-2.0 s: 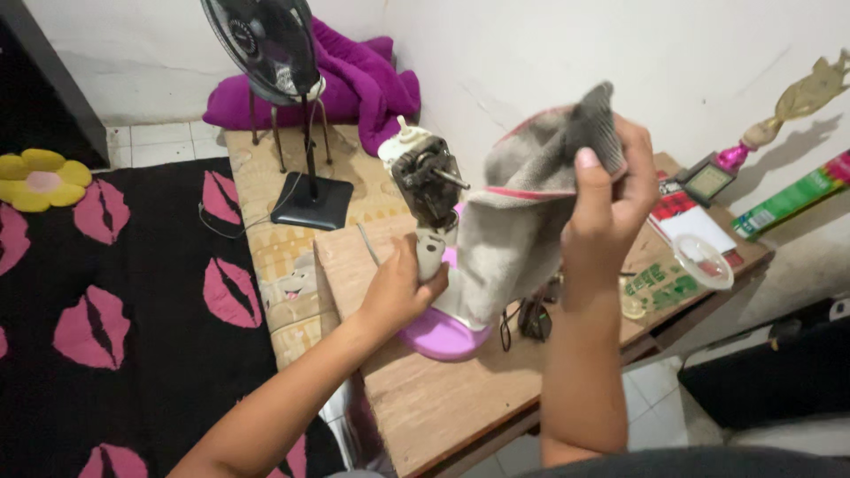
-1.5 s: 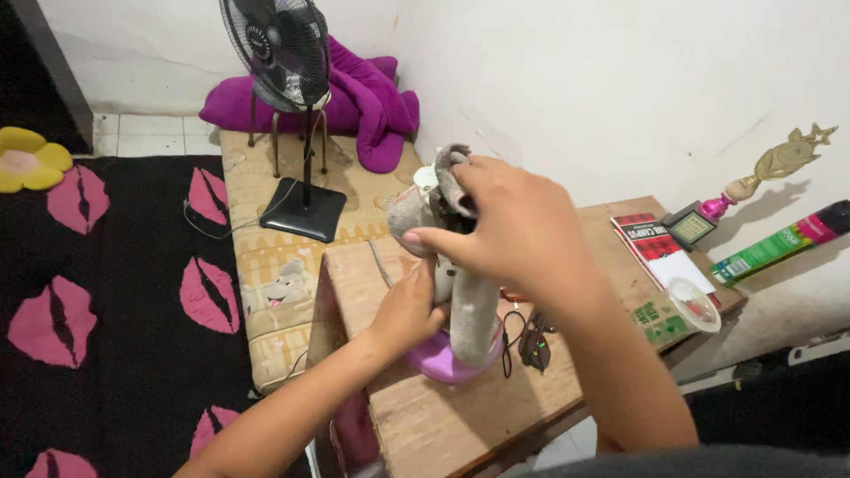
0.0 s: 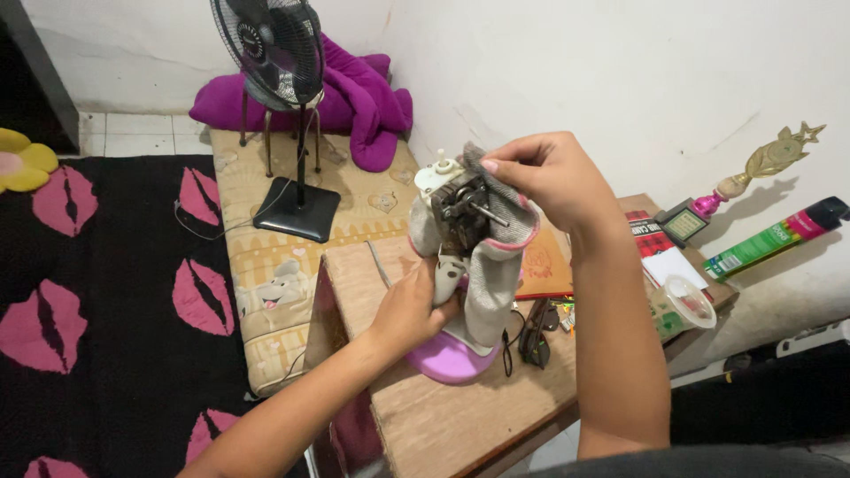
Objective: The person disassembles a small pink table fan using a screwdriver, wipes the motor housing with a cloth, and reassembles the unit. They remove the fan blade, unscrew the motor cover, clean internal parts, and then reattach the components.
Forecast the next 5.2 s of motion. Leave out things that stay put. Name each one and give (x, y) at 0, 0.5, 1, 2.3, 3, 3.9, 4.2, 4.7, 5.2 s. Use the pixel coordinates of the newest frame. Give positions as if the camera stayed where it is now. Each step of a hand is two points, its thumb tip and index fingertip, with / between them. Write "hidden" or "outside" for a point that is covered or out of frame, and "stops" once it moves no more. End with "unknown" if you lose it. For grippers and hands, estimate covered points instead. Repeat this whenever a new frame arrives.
grey cloth with pink trim: (494, 246) (497, 222) (524, 241) (484, 317) (535, 235) (556, 236) (664, 181) (602, 258) (602, 258)
left hand: (454, 300)/(442, 257) (455, 300)/(442, 261) (455, 299)/(437, 266) (446, 302)/(430, 252) (439, 307)/(428, 255) (456, 299)/(438, 264) (455, 297)/(425, 258) (452, 301)/(422, 258) (455, 298)/(430, 260)
right hand: (486, 165)/(484, 167) (478, 184)/(470, 171) (507, 175)/(503, 159) (445, 215)/(444, 210) (547, 179)/(561, 140) (603, 164)/(603, 137) (766, 138)/(805, 117) (549, 211)/(556, 214) (422, 232)/(476, 154)

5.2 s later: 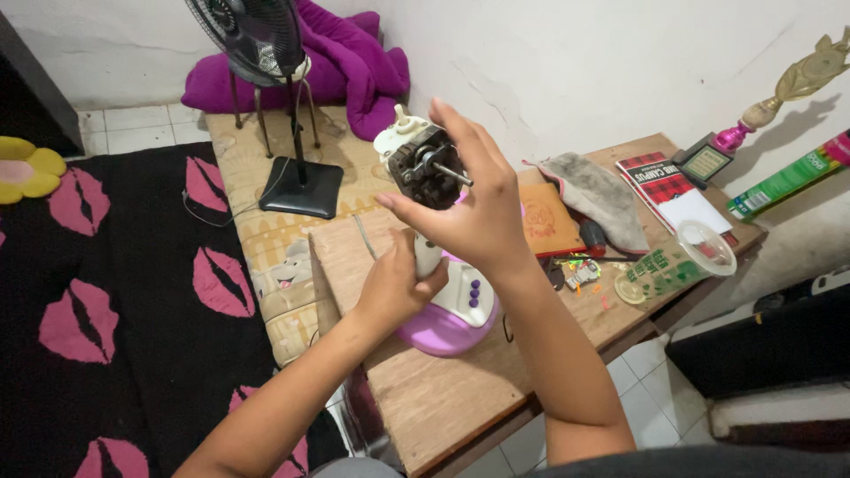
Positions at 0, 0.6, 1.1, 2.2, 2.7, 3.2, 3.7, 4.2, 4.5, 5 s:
right hand: (388, 198)/(434, 105) (491, 92)/(411, 102) (389, 95)/(378, 145) (518, 132)/(527, 156) (481, 186)/(504, 145) (495, 142)/(507, 153) (511, 127)/(503, 146) (517, 150)/(517, 144) (523, 142)/(518, 143) (480, 189)/(522, 162)

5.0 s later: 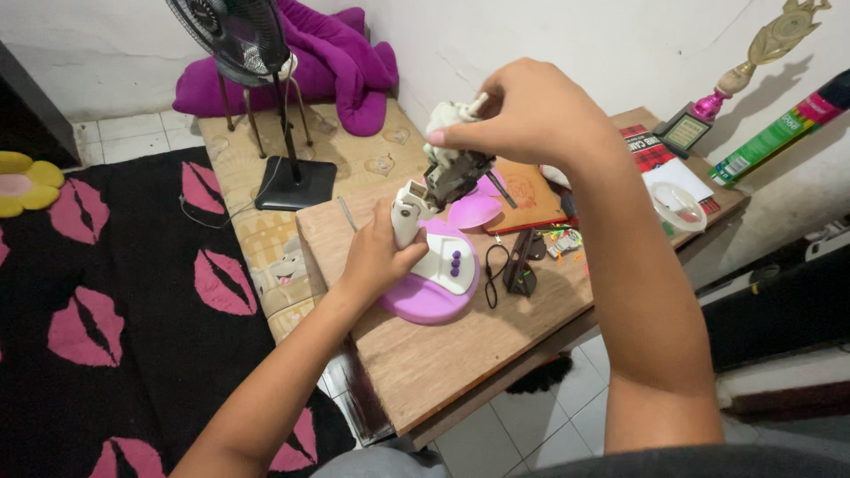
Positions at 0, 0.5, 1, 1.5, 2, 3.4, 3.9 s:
right hand: (442, 146)/(484, 122) (459, 177)/(454, 110) (458, 173)/(451, 113) (454, 119)/(487, 122) (476, 107)/(478, 100) (474, 114)/(478, 107) (480, 96)/(484, 94)

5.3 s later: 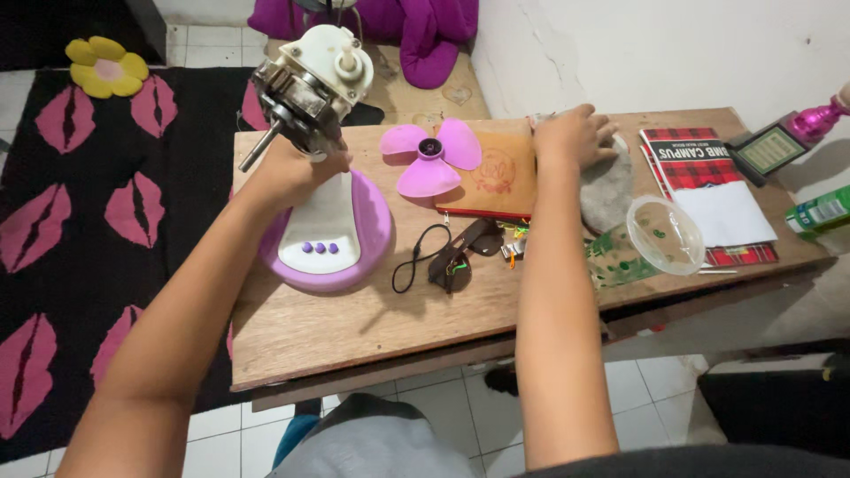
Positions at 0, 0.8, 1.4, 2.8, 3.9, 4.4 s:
grey cloth with pink trim: (602, 179) (525, 87) (440, 282) (438, 326) (440, 279) (371, 289)
pink and white table fan body with exposed motor: (316, 166) (325, 167) (321, 163) (339, 166) (332, 169) (334, 161)
left hand: (345, 160)/(340, 148) (352, 165)/(351, 154) (341, 161)/(347, 134) (345, 175)/(364, 142) (340, 175)/(354, 143) (335, 173)/(352, 147)
right hand: (539, 120)/(593, 110) (570, 6)/outside (313, 258)/(318, 231) (377, 245)/(387, 236) (436, 269)/(446, 261) (228, 257)/(291, 222)

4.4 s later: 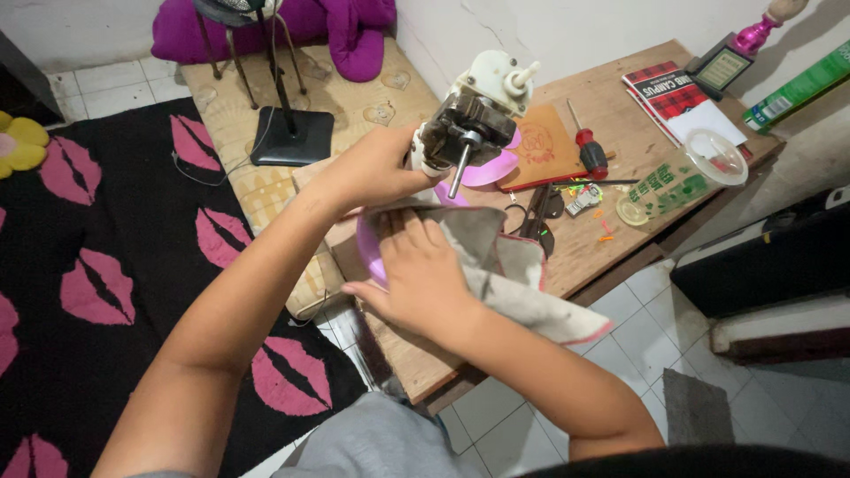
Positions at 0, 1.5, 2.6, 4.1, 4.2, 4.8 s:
grey cloth with pink trim: (491, 272) (524, 261) (542, 214) (605, 247) (613, 249) outside
pink and white table fan body with exposed motor: (429, 166) (426, 175) (418, 178) (402, 180) stops
left hand: (440, 176)/(438, 148) (441, 169)/(434, 134) (425, 174)/(404, 123) (432, 168)/(410, 156) (423, 171)/(397, 164) (427, 173)/(399, 161)
right hand: (352, 288)/(389, 236) (406, 257)/(432, 177) (446, 157)/(406, 154) (479, 267)/(456, 233) (488, 267)/(466, 241) (727, 36)/(733, 6)

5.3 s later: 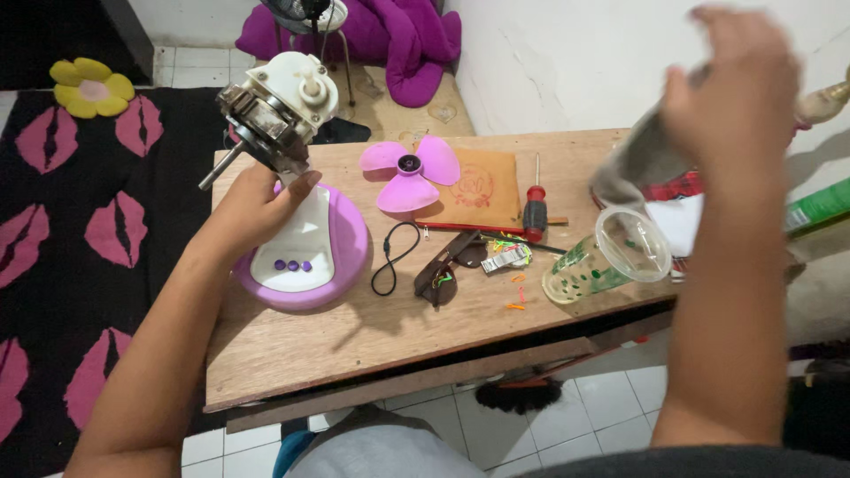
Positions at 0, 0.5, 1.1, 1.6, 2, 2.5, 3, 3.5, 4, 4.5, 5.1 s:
pink and white table fan body with exposed motor: (295, 183) (296, 178) (300, 181) (301, 185) (305, 184) (295, 185) (293, 186) (285, 198) (263, 196) (258, 202) (251, 193)
red and black screwdriver: (535, 204) (533, 194) (499, 161) (487, 143) (497, 114) (485, 105) (493, 119) (490, 34) outside outside outside
left hand: (314, 179)/(305, 165) (313, 174)/(315, 168) (330, 180)/(324, 178) (321, 194)/(320, 154) (232, 170)/(236, 140) (306, 129)/(279, 52) (316, 146)/(294, 68) (315, 150)/(290, 72) (305, 149)/(286, 74) (291, 159)/(281, 81) (263, 156)/(272, 59)
right hand: (675, 72)/(688, 30) (508, 205)/(517, 195) (496, 185)/(517, 140) (483, 170)/(500, 117) (513, 136)/(535, 106) (509, 32)/(533, 13) (527, 52)/(555, 40) outside outside outside outside

